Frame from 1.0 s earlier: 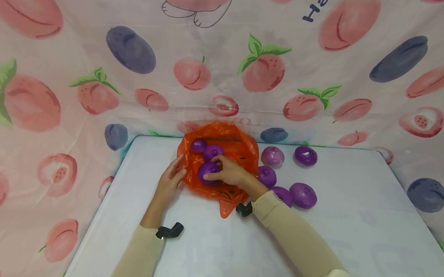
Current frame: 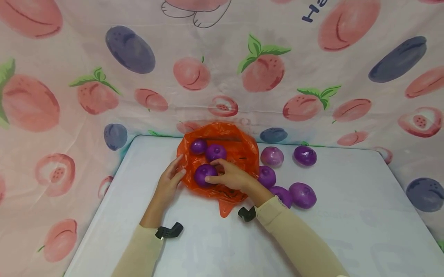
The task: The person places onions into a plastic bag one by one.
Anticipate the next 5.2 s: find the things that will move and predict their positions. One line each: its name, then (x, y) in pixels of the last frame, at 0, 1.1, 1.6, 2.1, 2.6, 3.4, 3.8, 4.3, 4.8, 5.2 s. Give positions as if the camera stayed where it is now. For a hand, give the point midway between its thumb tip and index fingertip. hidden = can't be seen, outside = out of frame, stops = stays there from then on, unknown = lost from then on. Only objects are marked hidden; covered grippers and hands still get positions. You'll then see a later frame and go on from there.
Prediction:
right hand: (209, 171) (226, 165) (255, 155) (285, 143) (304, 140) (306, 147) (302, 155) (302, 158) stops

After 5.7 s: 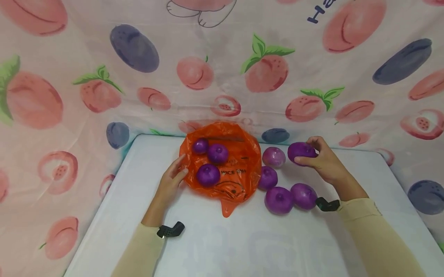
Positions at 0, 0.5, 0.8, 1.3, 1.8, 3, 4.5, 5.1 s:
dark purple onion: (302, 153) (281, 153) (265, 157) (251, 158) (237, 157) (225, 171) (228, 175) (228, 175)
right hand: (301, 152) (280, 151) (264, 156) (250, 156) (236, 153) (223, 167) (246, 160) (283, 167)

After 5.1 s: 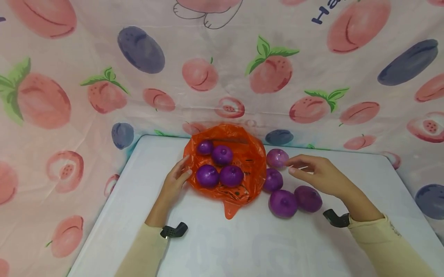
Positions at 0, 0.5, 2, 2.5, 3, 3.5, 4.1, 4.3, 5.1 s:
light purple onion: (308, 199) (308, 199) (307, 199) (308, 202) (307, 192) (300, 186) (287, 179) (281, 181) (255, 185)
right hand: (287, 168) (305, 185) (305, 190) (306, 191) (308, 180) (300, 176) (284, 172) (277, 172) (252, 168)

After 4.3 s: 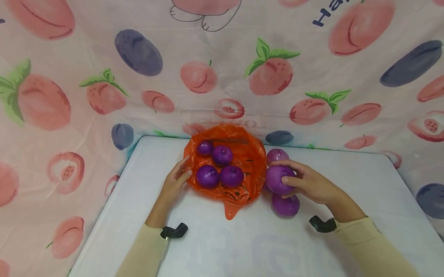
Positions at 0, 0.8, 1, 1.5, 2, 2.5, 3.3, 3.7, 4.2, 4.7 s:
light purple onion: (281, 179) (257, 177) (251, 178) (235, 173) (225, 165) (221, 152) (212, 155) (209, 157) (207, 160) (205, 160)
right hand: (277, 172) (252, 168) (246, 168) (230, 162) (221, 156) (219, 142) (209, 146) (207, 151) (208, 154) (209, 148)

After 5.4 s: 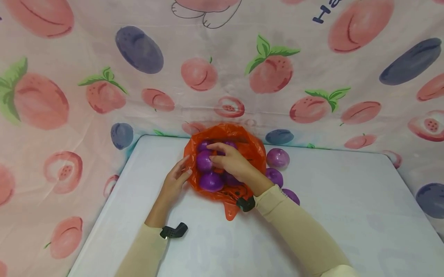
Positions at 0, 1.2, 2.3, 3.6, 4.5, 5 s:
large purple onion: (291, 197) (291, 197) (291, 197) (286, 207) (286, 206) (281, 204)
right hand: (210, 153) (212, 159) (275, 164) (283, 201) (281, 201) (277, 196)

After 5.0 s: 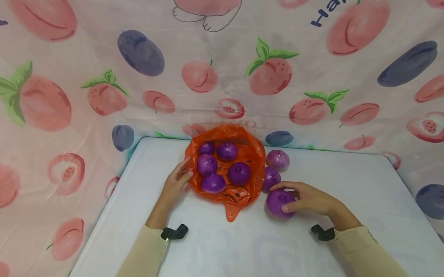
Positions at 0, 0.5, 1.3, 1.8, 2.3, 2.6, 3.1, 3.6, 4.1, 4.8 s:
large purple onion: (280, 204) (265, 192) (238, 167) (229, 159) (225, 157) (225, 159) (225, 163) (228, 167) stops
right hand: (277, 197) (262, 186) (236, 159) (227, 152) (222, 151) (223, 153) (223, 156) stops

